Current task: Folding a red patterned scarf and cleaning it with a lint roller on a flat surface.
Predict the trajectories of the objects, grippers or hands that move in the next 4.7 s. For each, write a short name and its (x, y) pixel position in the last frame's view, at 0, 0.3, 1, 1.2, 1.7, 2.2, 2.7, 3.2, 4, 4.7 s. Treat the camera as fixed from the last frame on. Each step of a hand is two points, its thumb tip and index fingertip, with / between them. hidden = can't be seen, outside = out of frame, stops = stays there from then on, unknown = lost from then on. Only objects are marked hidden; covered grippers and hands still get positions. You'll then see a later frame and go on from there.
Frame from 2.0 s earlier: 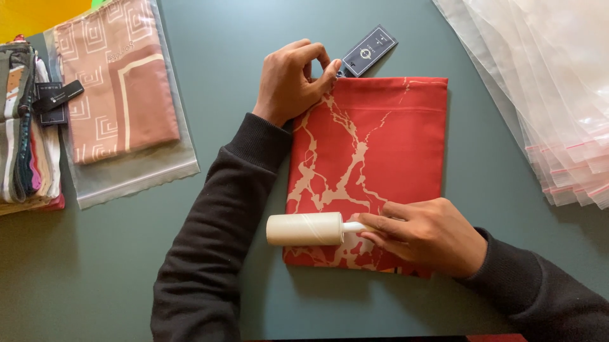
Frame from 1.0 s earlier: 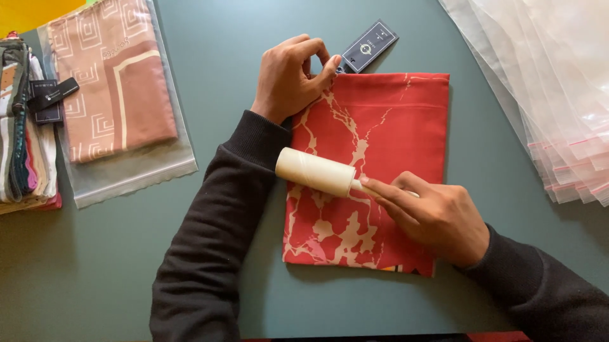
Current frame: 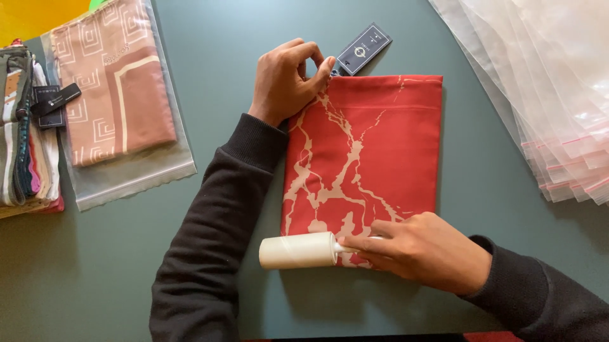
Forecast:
white lint roller: (313, 249) (314, 248) (313, 249) (313, 250) (313, 250) (312, 250) (313, 249) (313, 249) (314, 249) (332, 194)
red patterned scarf with tag: (362, 171) (362, 171) (362, 171) (362, 171) (362, 171) (362, 171) (362, 171) (362, 171) (362, 171) (359, 158)
left hand: (330, 60)/(316, 73) (332, 60)/(317, 73) (333, 60)/(313, 76) (334, 60)/(312, 79) (336, 62)/(306, 80) (345, 67)/(309, 80) (344, 68)/(310, 81) (344, 67)/(322, 73) (343, 67)/(321, 74) (325, 56)/(306, 64)
right hand: (366, 255)/(345, 238) (365, 252)/(347, 237) (365, 246)/(349, 231) (364, 245)/(350, 233) (365, 246)/(349, 232) (364, 245)/(347, 230) (365, 244)/(349, 232) (365, 244)/(349, 232) (365, 244)/(352, 232) (381, 210)/(373, 196)

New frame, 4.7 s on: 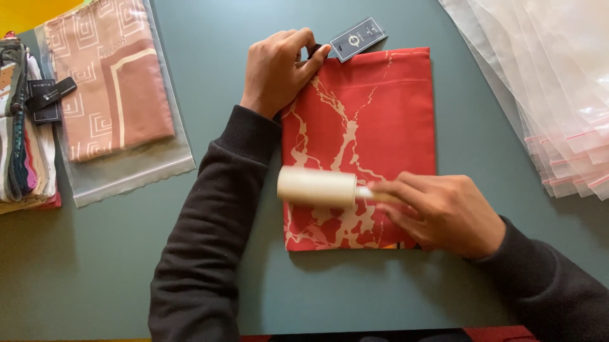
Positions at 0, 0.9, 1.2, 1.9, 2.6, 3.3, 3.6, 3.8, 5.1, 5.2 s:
white lint roller: (332, 189) (314, 258) (312, 258) (313, 223) (325, 219) (325, 198) (328, 201) (325, 213) (319, 215) (316, 219)
right hand: (382, 205)/(375, 190) (364, 249)/(358, 240) (362, 257)/(352, 245) (363, 230)/(361, 222) (379, 214)/(372, 207) (376, 210)/(379, 201) (376, 207)/(378, 199) (374, 216)/(380, 204) (367, 219)/(372, 207) (366, 221)/(373, 206)

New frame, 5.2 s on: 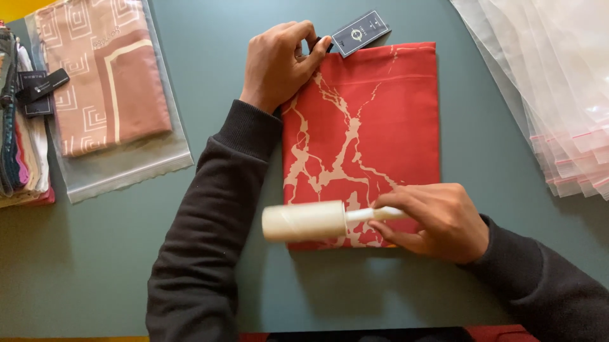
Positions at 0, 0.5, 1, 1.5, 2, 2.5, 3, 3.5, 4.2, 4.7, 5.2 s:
white lint roller: (320, 219) (316, 230) (323, 210) (326, 230) (348, 198) (390, 220) (436, 227) (413, 154) (455, 62) (354, 155) (341, 134)
left hand: (327, 40)/(307, 52) (327, 40)/(307, 52) (326, 40)/(306, 53) (327, 40)/(306, 51) (326, 40)/(306, 52) (327, 39)/(307, 52) (327, 39)/(307, 52) (327, 37)/(310, 48) (328, 38)/(313, 46) (314, 29)/(305, 38) (334, 202)/(324, 165)
right hand: (370, 222)/(378, 207) (367, 230)/(368, 221) (379, 221)/(378, 207) (379, 223)/(375, 216) (403, 204)/(406, 190) (430, 174)/(470, 182) (467, 154)/(521, 171) (493, 120)/(489, 135) (496, 111)/(497, 85) (413, 151)/(414, 142) (391, 136)/(400, 125)

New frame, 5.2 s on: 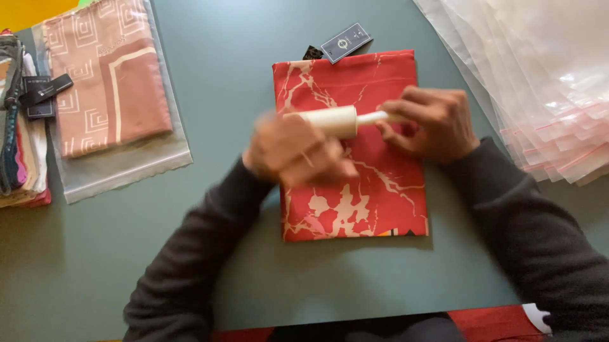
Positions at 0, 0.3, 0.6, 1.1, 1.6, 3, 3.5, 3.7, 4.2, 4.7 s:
white lint roller: (335, 123) (326, 50) (314, 70) (324, 43) (351, 78) (359, 47) (358, 28) (373, 17) (377, 19) (414, 130)
red patterned scarf with tag: (350, 147) (350, 147) (350, 147) (350, 147) (350, 147) (318, 111) stops
left hand: (332, 163)/(322, 138) (352, 191)/(327, 179) (352, 182)/(332, 165) (350, 193)/(360, 144) (354, 195)/(363, 129) (327, 161)/(325, 97) (292, 105)/(274, 60) stops
right hand: (379, 122)/(386, 113) (368, 55)/(372, 48) (356, 65)/(364, 55) (367, 50)/(376, 43) (390, 35)/(419, 62) (395, 23)/(427, 47) (393, 26)/(413, 22) (417, 17)/(435, 17) (424, 18)/(446, 24) (414, 44)/(436, 71)

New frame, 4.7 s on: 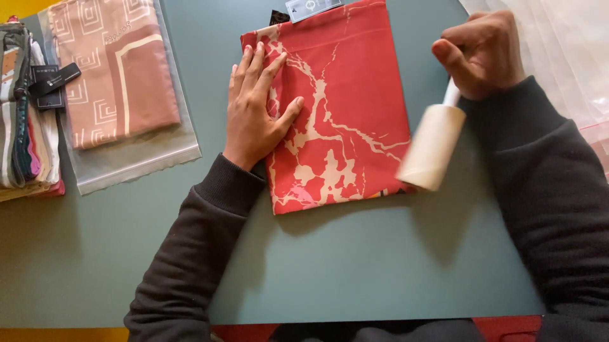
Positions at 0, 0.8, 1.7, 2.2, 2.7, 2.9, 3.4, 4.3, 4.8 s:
white lint roller: (437, 134) (394, 180) (305, 156) (313, 109) (329, 52) (327, 36) outside outside outside
red patterned scarf with tag: (332, 109) (332, 109) (332, 109) (332, 109) (332, 109) (332, 109) (332, 109) (351, 181) (362, 181)
left hand: (301, 98)/(283, 55) (291, 92)/(278, 56) (248, 78)/(261, 53) (198, 95)/(223, 35) (320, 126)/(313, 107) (327, 131)/(324, 105) (335, 140)/(322, 75) (358, 212)/(347, 148) (368, 220)/(358, 154)
right hand: (442, 39)/(465, 67) (392, 120)/(425, 106) (341, 152)/(360, 129) (373, 93)/(374, 86) (390, 55)/(388, 42) (393, 49)/(383, 35) (459, 5)/(469, 7) (373, 51)/(359, 29) (346, 77)/(308, 62)

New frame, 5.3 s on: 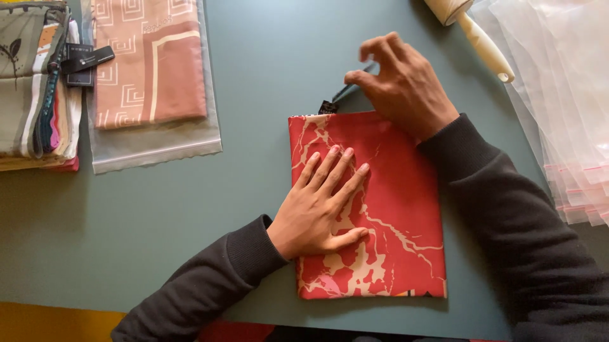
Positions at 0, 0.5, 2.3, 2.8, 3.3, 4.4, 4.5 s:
red patterned scarf with tag: (367, 204) (367, 204) (367, 204) (367, 204) (367, 204) (357, 206) (355, 206)
left hand: (370, 232)/(368, 167) (373, 230)/(371, 166) (363, 201)/(365, 169) (347, 200)/(350, 169) (353, 210)/(352, 162) (303, 152)/(300, 140) (294, 146)/(293, 141)
right hand: (371, 71)/(350, 78) (370, 85)/(347, 73) unknown

